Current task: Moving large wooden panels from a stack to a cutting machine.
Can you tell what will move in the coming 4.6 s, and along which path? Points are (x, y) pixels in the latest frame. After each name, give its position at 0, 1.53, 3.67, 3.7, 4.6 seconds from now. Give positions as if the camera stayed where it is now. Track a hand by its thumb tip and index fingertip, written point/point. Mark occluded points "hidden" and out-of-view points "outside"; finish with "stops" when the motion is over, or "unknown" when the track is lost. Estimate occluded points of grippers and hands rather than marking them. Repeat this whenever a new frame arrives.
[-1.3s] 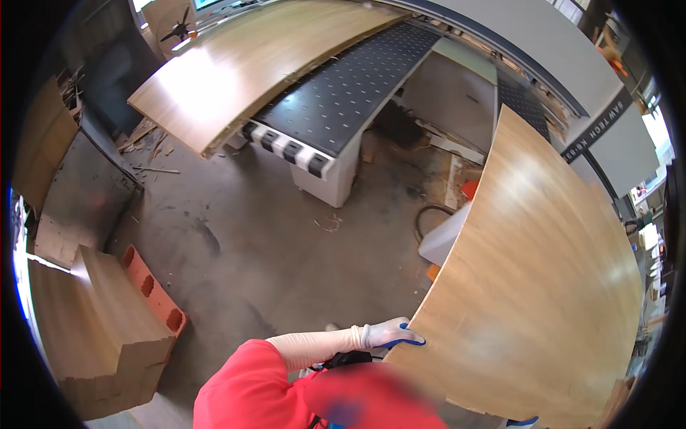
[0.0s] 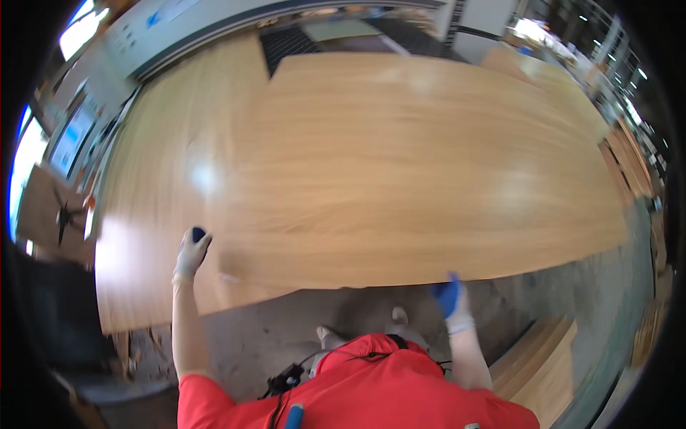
large light wood-grain panel: (413, 172) (581, 191) (510, 166) (496, 159) (522, 218)
left hand: (213, 236)/(208, 236) (474, 222)/(459, 225) (514, 270)/(510, 262) (515, 261)/(510, 252) (515, 323)/(498, 306)
right hand: (455, 273)/(446, 269) (608, 236)/(610, 236) (532, 184)/(529, 176) (530, 164)/(529, 155) (548, 139)/(539, 140)

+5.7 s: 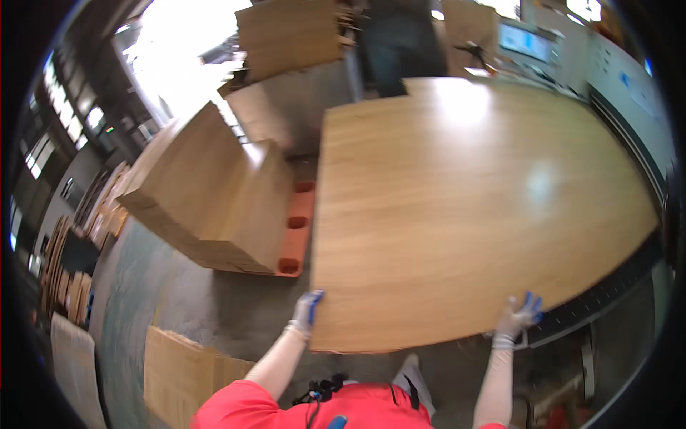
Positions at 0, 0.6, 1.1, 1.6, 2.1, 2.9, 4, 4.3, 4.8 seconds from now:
large light wood-grain panel: (472, 204) (502, 171) (512, 154) (514, 160) (530, 146) stops
left hand: (319, 292)/(324, 292) (367, 227)/(363, 217) (426, 195)/(413, 182) (414, 194)/(414, 194) (362, 326)/(356, 332) outside unknown
right hand: (514, 298)/(530, 294) (535, 230)/(552, 230) (555, 207)/(568, 206) (548, 208)/(561, 215) outside outside unknown

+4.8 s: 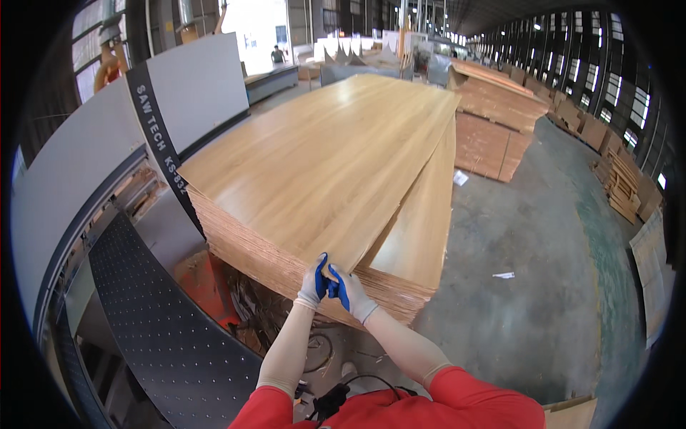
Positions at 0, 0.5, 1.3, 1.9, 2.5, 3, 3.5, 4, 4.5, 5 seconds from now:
large light wood-grain panel: (327, 156) (366, 250) outside hidden hidden hidden outside outside outside outside
left hand: (322, 256)/(332, 256) (410, 381)/(414, 374) unknown
right hand: (336, 266)/(329, 272) (466, 315)/(449, 315) (498, 409)/(481, 396) outside unknown

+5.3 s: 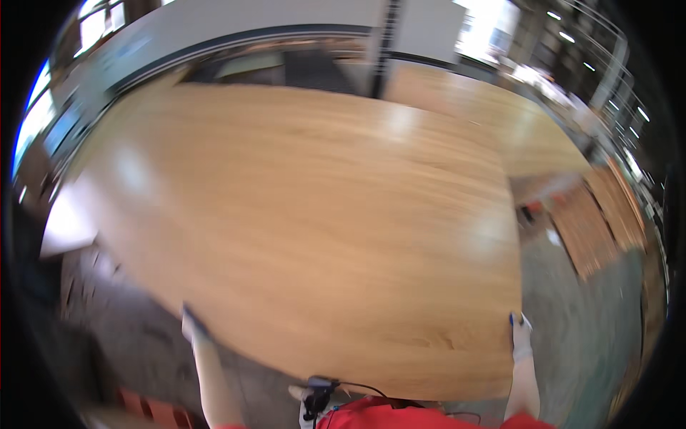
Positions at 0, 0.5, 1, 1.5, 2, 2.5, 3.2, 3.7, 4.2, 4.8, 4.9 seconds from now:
large light wood-grain panel: (311, 225) (208, 214) (184, 217) (177, 211) (118, 214) (103, 231) (107, 207) (102, 207) (110, 174) stops
left hand: (183, 302)/(195, 300) (234, 391)/(239, 393) (224, 334)/(234, 326) (165, 337)/(169, 324) (87, 330)/(87, 333) (97, 317)/(97, 324) (89, 261)/(83, 270) (89, 257)/(85, 267) (180, 335)/(177, 336) (213, 250)/(217, 248) (239, 220)/(244, 218)
right hand: (512, 314)/(511, 312) (270, 355)/(266, 351) (193, 301)/(191, 284) (353, 183)/(345, 191) (151, 282)/(156, 286) (123, 213)/(133, 194) (117, 181)/(125, 167) (118, 179)/(125, 165) (253, 234)/(268, 227) (343, 277)/(357, 273) (356, 286)/(369, 284)

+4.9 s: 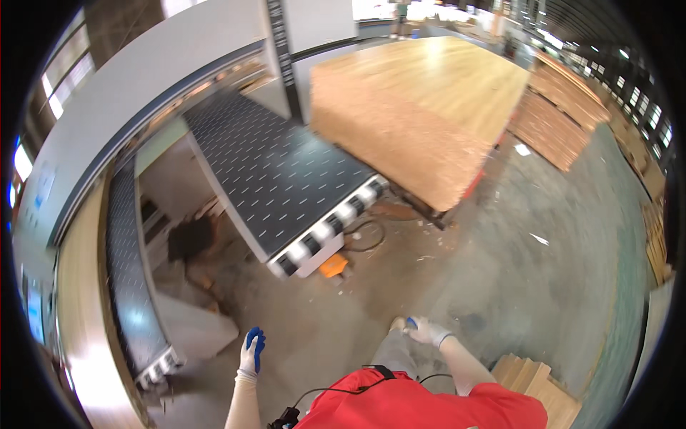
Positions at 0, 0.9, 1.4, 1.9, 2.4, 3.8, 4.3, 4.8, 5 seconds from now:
large light wood-grain panel: (439, 77) (471, 66) (458, 53) (453, 61) (456, 60) (321, 260) (186, 331) (110, 374) (98, 389)
left hand: (256, 338)/(256, 329) (479, 151)/(487, 146) (489, 153)/(491, 150) (434, 130)/(430, 140) (441, 145)/(441, 135) (317, 406)/(329, 405) (185, 416)/(197, 415) (120, 417)/(112, 409) (96, 412)/(99, 406)
right hand: (405, 330)/(412, 318) (483, 313)/(485, 320) (492, 220)/(497, 225) (454, 149)/(444, 151) (454, 123)/(447, 130) (500, 241)/(489, 236) (397, 344)/(398, 325) outside/(310, 428) outside

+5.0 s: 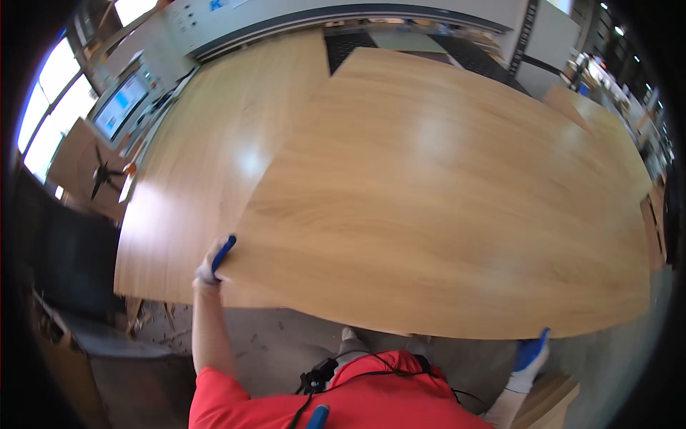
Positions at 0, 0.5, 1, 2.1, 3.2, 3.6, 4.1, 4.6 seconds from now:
large light wood-grain panel: (439, 198) (529, 237) (575, 234) (614, 243) (526, 224) (549, 237) (529, 189) (554, 199)
left hand: (223, 244)/(233, 236) (392, 264)/(389, 251) (457, 264)/(441, 248) (555, 312)/(549, 314) (496, 326)/(501, 321) (515, 372)/(512, 369) (548, 299)/(542, 289) (567, 330)/(554, 318)
right hand: (548, 330)/(539, 316) (461, 347)/(450, 347) (531, 405)/(526, 404) (644, 294)/(645, 294) (608, 279)/(601, 278) (550, 347)/(539, 349) (572, 191)/(575, 182) (590, 171)/(587, 176)

